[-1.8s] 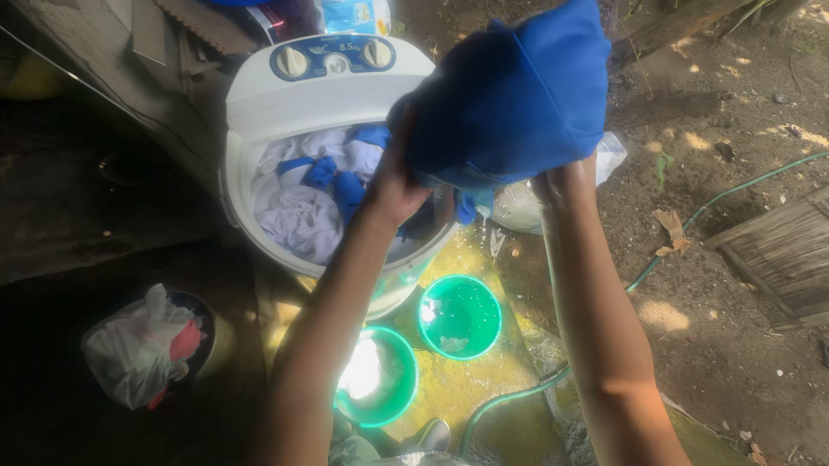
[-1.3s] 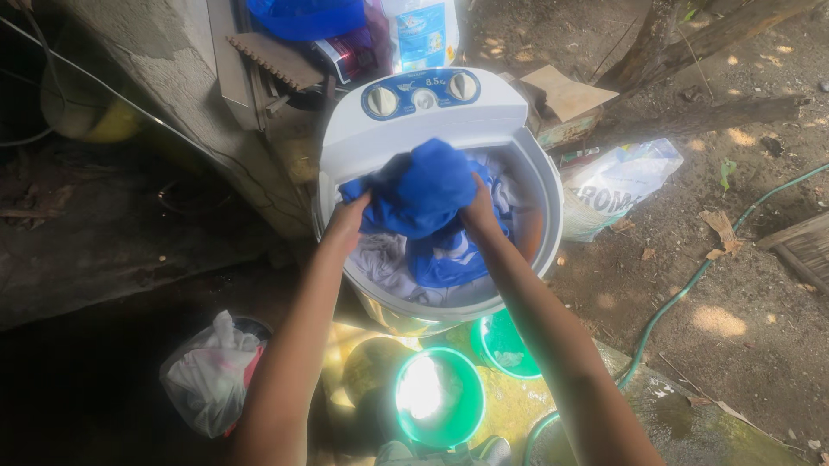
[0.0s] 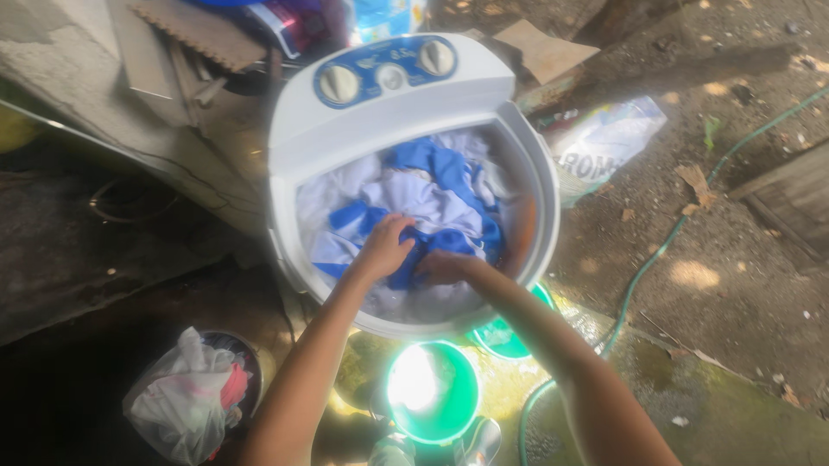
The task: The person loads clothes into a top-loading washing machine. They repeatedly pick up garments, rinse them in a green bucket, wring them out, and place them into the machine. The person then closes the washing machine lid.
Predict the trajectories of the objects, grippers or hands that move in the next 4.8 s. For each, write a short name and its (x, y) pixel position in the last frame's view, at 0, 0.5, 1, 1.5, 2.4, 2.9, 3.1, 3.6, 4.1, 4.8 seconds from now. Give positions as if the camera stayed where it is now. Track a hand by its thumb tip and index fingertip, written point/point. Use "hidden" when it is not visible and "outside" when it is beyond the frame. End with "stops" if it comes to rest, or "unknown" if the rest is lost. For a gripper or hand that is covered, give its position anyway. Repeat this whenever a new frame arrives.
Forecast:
small white garment: (497, 335) (501, 337) (504, 339) (489, 330) (541, 305) (591, 309) (603, 306) (611, 311) (613, 279) (548, 226)
left hand: (413, 242)/(414, 222) (582, 294)/(590, 268) (495, 327)/(493, 320) (485, 309)/(478, 305) (526, 301)/(523, 299) (567, 316)/(560, 306) (575, 295)/(569, 297) (626, 289)/(614, 292) (547, 253)/(543, 248) (482, 220)/(459, 228)
right hand: (430, 288)/(407, 273) (577, 297)/(578, 271) (515, 347)/(511, 334) (502, 356)/(495, 345) (557, 303)/(552, 303) (598, 293)/(598, 286) (613, 315)/(620, 285) (613, 298)/(608, 289) (652, 280)/(655, 279) (585, 218)/(580, 195)

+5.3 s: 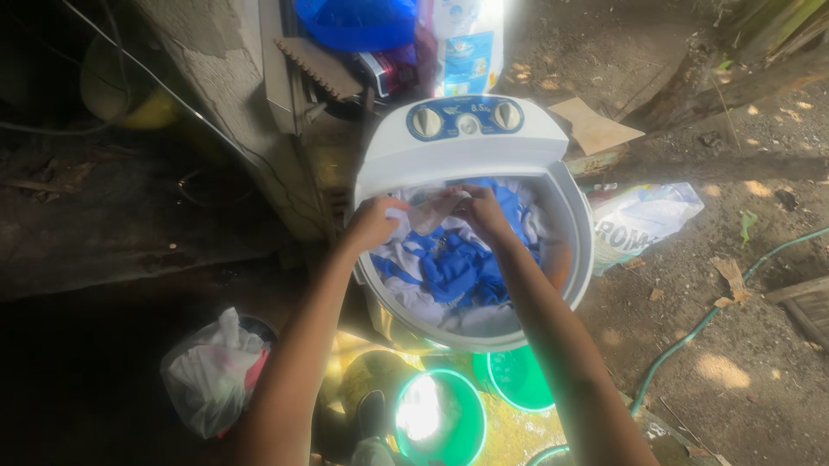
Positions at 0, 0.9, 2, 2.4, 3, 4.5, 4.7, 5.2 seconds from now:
small white garment: (425, 211) (395, 203) (446, 196) (446, 196) (446, 196) hidden hidden hidden
left hand: (398, 223)/(407, 208) (384, 209)/(402, 183) (447, 200)/(448, 177) (437, 190)/(431, 166) (397, 148)/(393, 124) (382, 147)/(378, 126) (381, 149)/(377, 127) (386, 157)/(384, 133)
right hand: (455, 203)/(445, 194) (415, 220)/(416, 204) (495, 228)/(491, 214) (480, 216)/(470, 205) (429, 126)/(427, 123) (415, 125)/(431, 127) (416, 126)/(432, 121) (419, 138)/(435, 120)

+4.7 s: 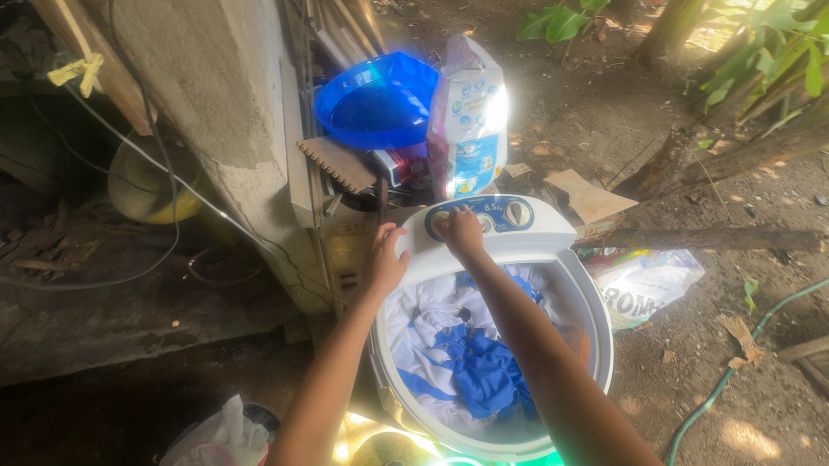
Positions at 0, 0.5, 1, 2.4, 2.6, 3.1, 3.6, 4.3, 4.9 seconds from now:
blue plastic washing machine lid: (377, 101) (377, 101) (377, 101) (395, 82) (385, 56) (411, 49) (482, 244) outside (568, 408)
left hand: (407, 253)/(403, 233) (413, 262)/(411, 240) (430, 297)/(428, 275) (369, 119)/(375, 133) (362, 111)/(371, 125) (388, 170)/(387, 155) (401, 306)/(368, 277) outside (345, 376)/(376, 355)
right hand: (436, 223)/(451, 218) (442, 239)/(456, 221) (479, 276)/(490, 260) (400, 130)/(397, 126) (393, 117)/(390, 113) (450, 173)/(447, 167) (643, 297)/(596, 268) outside/(809, 341) (810, 412)/(781, 403)

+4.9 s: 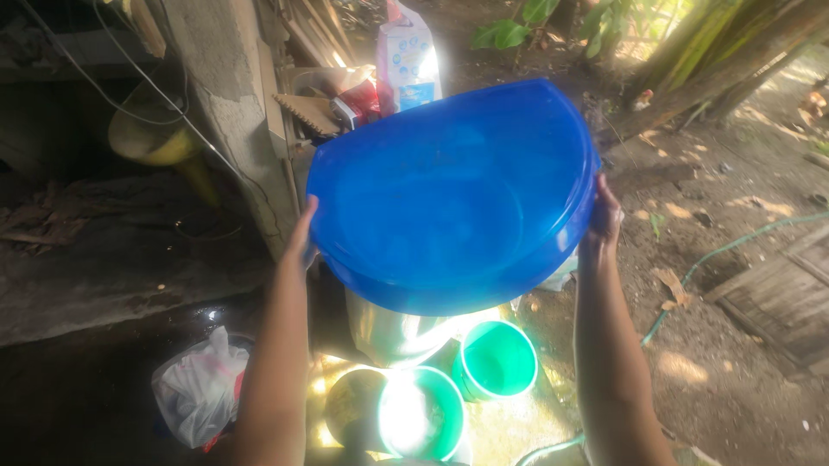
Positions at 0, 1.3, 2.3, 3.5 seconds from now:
left hand: (300, 200)/(328, 209) (364, 199)/(353, 203) (382, 197)/(359, 185) unknown
right hand: (602, 173)/(583, 169) (539, 195)/(530, 206) (513, 187)/(531, 173) (461, 228)/(471, 201)

